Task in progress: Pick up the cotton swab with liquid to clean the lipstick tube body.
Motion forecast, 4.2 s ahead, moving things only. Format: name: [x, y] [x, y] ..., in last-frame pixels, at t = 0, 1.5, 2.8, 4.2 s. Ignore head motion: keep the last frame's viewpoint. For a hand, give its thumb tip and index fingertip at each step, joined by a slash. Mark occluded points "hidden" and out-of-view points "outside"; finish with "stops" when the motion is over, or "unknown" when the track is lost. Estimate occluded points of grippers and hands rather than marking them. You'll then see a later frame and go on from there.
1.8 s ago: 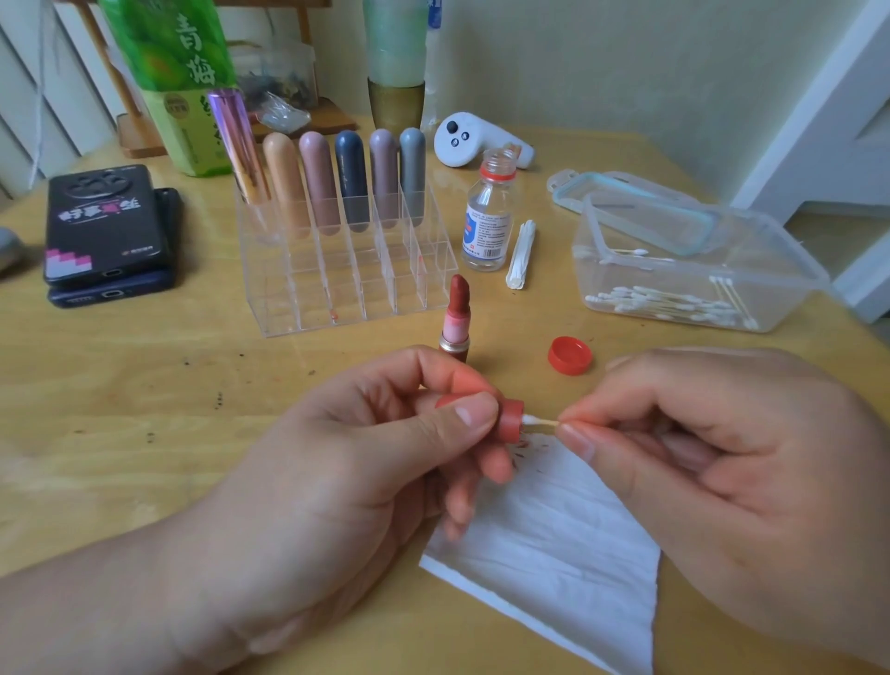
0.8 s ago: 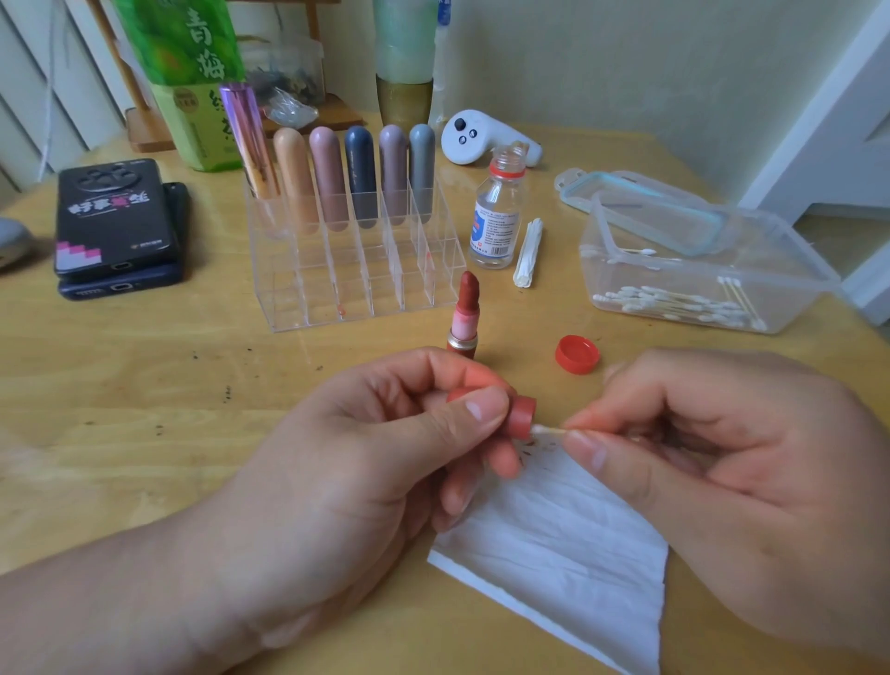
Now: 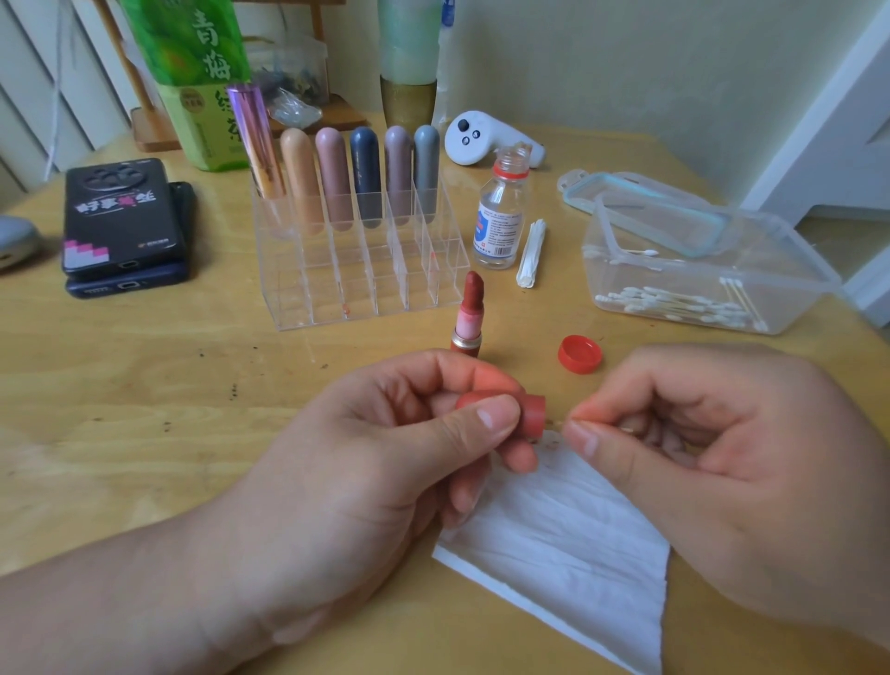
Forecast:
red lipstick cap: [519, 415] [517, 418] [473, 398] [468, 427]
cotton swab: [558, 425] [567, 438] [610, 357] hidden
white tissue: [566, 546] [566, 546] [566, 546] [580, 563]
left hand: [514, 430]/[536, 424] [532, 442]/[528, 423] [458, 414]/[483, 401] [481, 449]/[495, 429]
right hand: [578, 442]/[593, 449] [596, 451]/[599, 472] [639, 318]/[654, 316] [586, 489]/[530, 394]

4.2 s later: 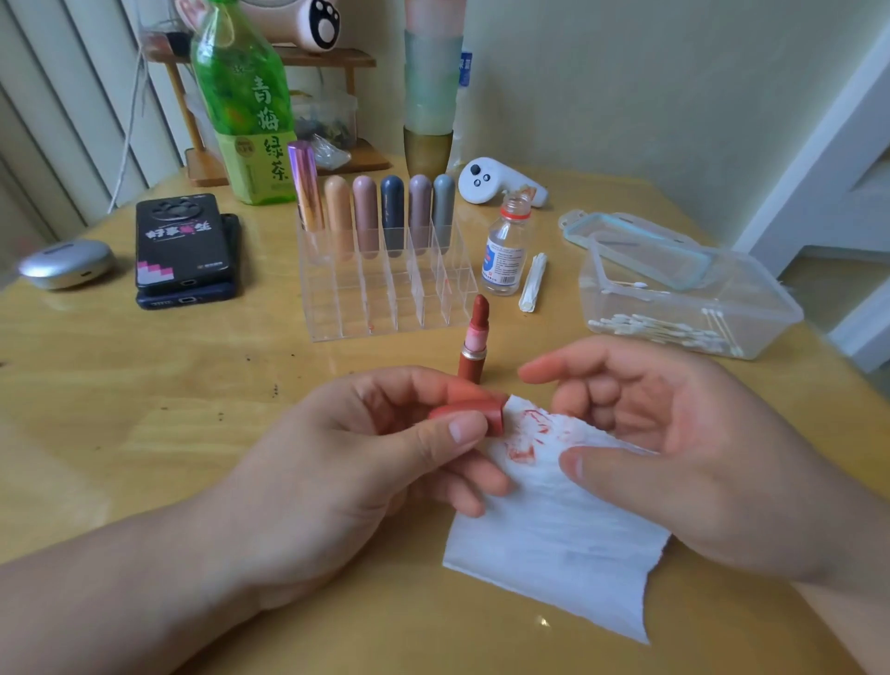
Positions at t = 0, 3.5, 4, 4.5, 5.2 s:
red lipstick cap: [473, 413] hidden hidden hidden [432, 433]
white tissue: [559, 522] hidden hidden hidden [577, 478]

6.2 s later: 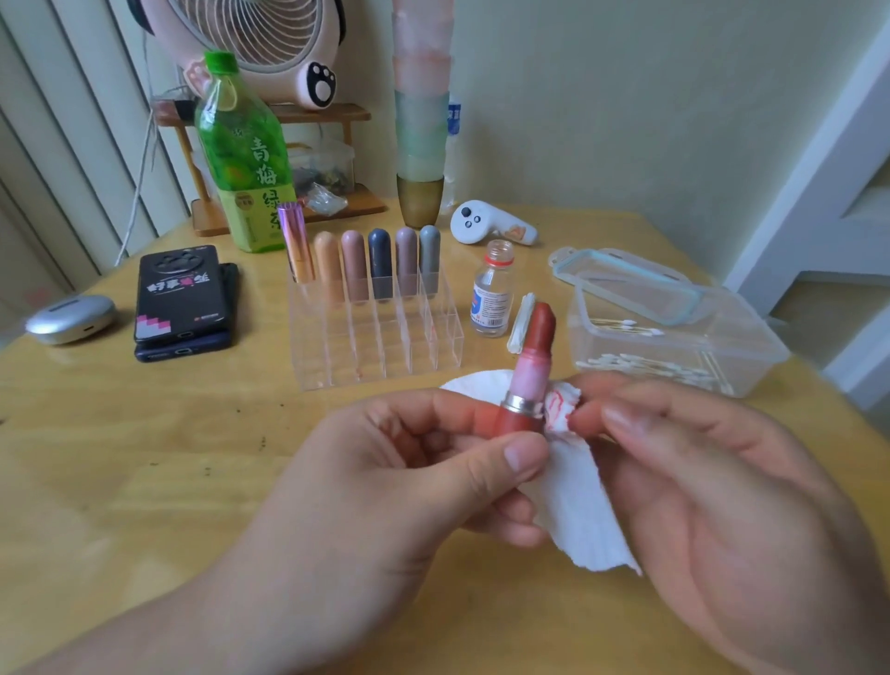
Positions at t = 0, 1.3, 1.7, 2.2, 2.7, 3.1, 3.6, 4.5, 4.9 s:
red lipstick tube: [526, 390] [581, 416] [588, 438] [592, 430] [588, 426] [588, 438] [561, 468] [599, 456] [595, 460]
white tissue: [567, 480] [559, 503] [578, 582] [570, 588] [569, 562] [580, 575] [568, 561] stops
left hand: [546, 474]/[535, 459] [531, 483]/[549, 518] [552, 520]/[557, 567] [555, 521]/[546, 527] [533, 500]/[546, 535] [549, 529]/[560, 564] [578, 605]/[537, 570] [556, 509]/[569, 551] [571, 527]/[571, 545]
right hand: [595, 430]/[562, 429] [591, 465]/[546, 438] [597, 489]/[568, 478] [597, 484]/[575, 475] [591, 474]/[550, 455] [601, 477]/[568, 469] [579, 513]/[546, 492] [608, 489]/[579, 467] [582, 556]/[588, 483]

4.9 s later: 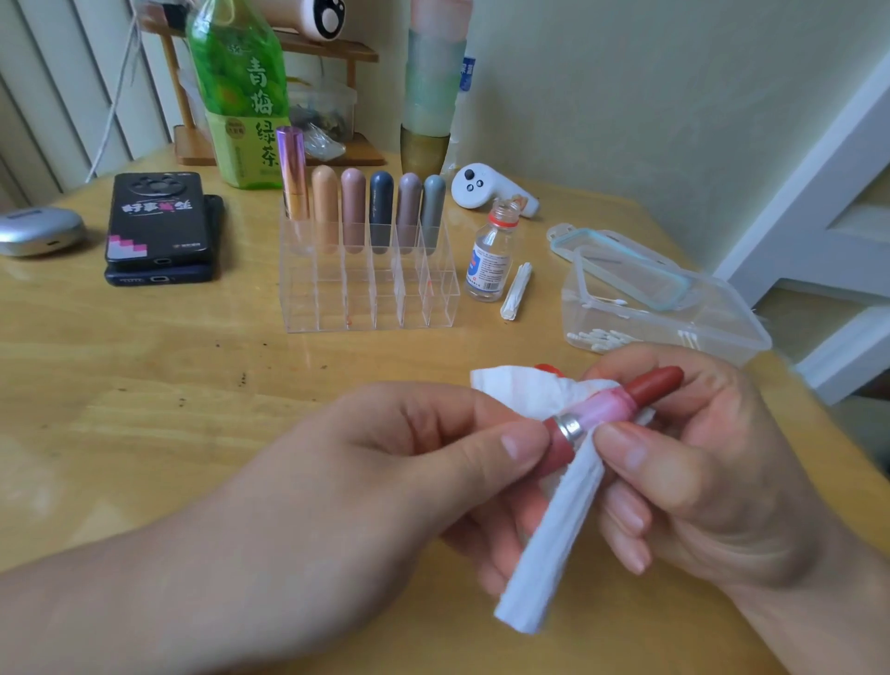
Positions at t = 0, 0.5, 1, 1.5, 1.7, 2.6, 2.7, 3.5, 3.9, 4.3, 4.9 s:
red lipstick tube: [587, 419] [583, 419] [578, 410] [570, 403] [578, 417] [541, 415] [531, 404] [416, 308] [469, 340] [493, 361] [494, 366]
white tissue: [563, 498] [552, 487] [545, 471] [544, 456] [556, 476] [538, 468] [535, 446] [519, 521] stops
left hand: [575, 464]/[568, 486] [572, 467]/[545, 453] [564, 470]/[527, 428] [540, 447]/[536, 442] [547, 469]/[564, 460] [575, 505]/[509, 427] [556, 477]/[506, 414] [436, 348]/[418, 355] [474, 385]/[458, 373] [513, 418]/[479, 397] [520, 415]/[502, 399]
right hand: [582, 494]/[591, 428] [603, 458]/[586, 419] [601, 446]/[592, 417] [599, 420]/[571, 395] [605, 421]/[575, 395] [584, 435]/[546, 400] [561, 447]/[514, 402] [532, 442]/[559, 404] [462, 379]/[475, 356] [479, 375]/[486, 367] [491, 375]/[495, 382]

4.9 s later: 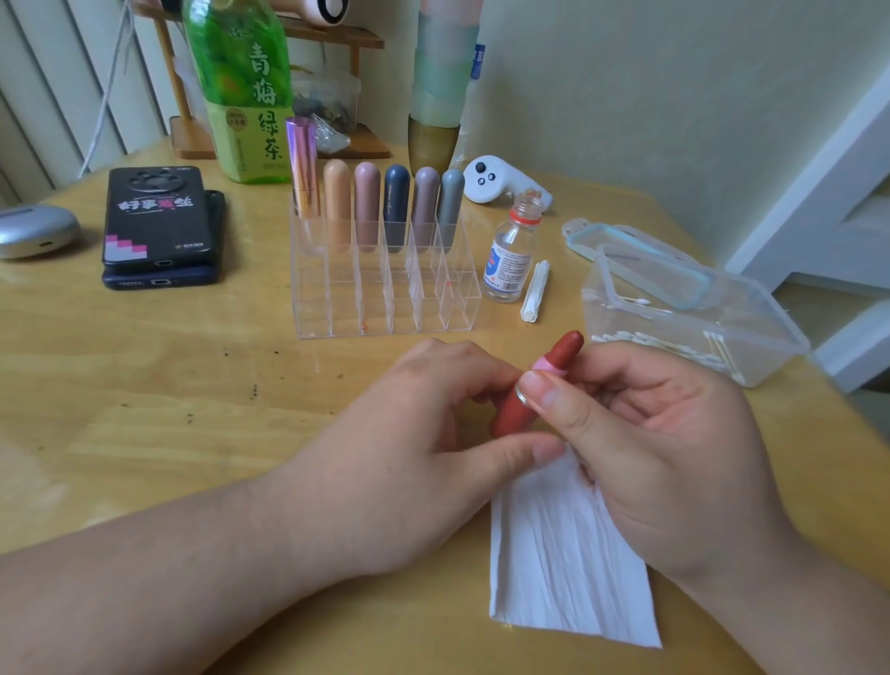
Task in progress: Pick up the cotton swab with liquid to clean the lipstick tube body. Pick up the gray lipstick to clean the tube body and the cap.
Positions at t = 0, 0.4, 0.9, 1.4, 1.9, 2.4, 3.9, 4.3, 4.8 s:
red lipstick cap: hidden hidden hidden hidden hidden hidden [483, 385] [511, 407] [523, 270]
red lipstick tube: [535, 381] [533, 391] [528, 396] [533, 400] [539, 401] [530, 397] [531, 432] [522, 457] [507, 338]
left hand: [566, 437]/[541, 416] [547, 432]/[559, 424] [556, 438]/[549, 428] [543, 432]/[549, 421] [544, 438]/[544, 421] [545, 443]/[547, 423] [505, 390]/[457, 352] [512, 399]/[500, 371] [418, 275]/[368, 346]
right hand: [534, 393]/[538, 399] [532, 400]/[532, 394] [530, 409]/[528, 395] [531, 424]/[536, 396] [532, 422]/[542, 398] [597, 360]/[600, 416] [507, 463]/[517, 428] [503, 472]/[520, 374] [506, 302]/[515, 232]

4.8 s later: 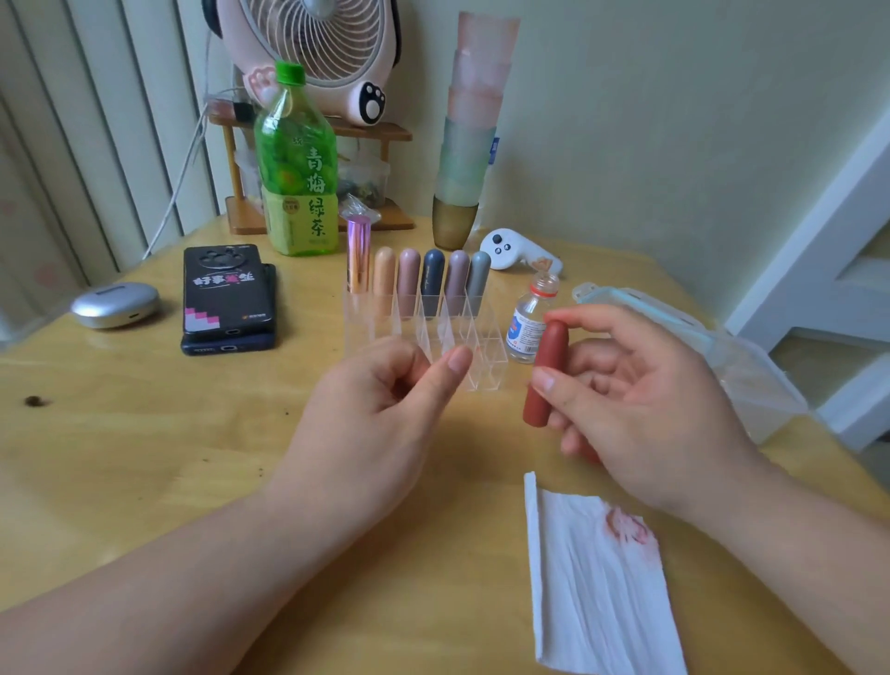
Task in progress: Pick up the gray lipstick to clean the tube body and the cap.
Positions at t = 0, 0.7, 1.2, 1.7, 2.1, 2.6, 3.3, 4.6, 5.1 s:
red lipstick cap: [552, 348] [496, 329] [495, 337] stops
red lipstick tube: [538, 402] [487, 367] stops
gray lipstick tube: [471, 305] [471, 305] [471, 305] [473, 299] [504, 361] [525, 483] [539, 438] [563, 402] [548, 410]
gray lipstick cap: [478, 270] [478, 270] [478, 270] [479, 264] [526, 311] [519, 413] [472, 378] hidden [448, 430]
left hand: [468, 353]/[422, 410] [461, 361]/[410, 416] [457, 359]/[409, 417] [463, 362]/[413, 421] [498, 383]/[476, 392] [529, 453]/[528, 375] [474, 377]/[466, 367] [478, 369]/[456, 379] [489, 426]/[464, 414]
right hand: [537, 372]/[543, 315] [480, 327]/[492, 329] [485, 254]/[475, 229] [477, 266]/[476, 259] [523, 315]/[530, 288] [529, 478]/[541, 416] [554, 490]/[574, 524] [570, 437]/[564, 484] [553, 452]/[550, 485]

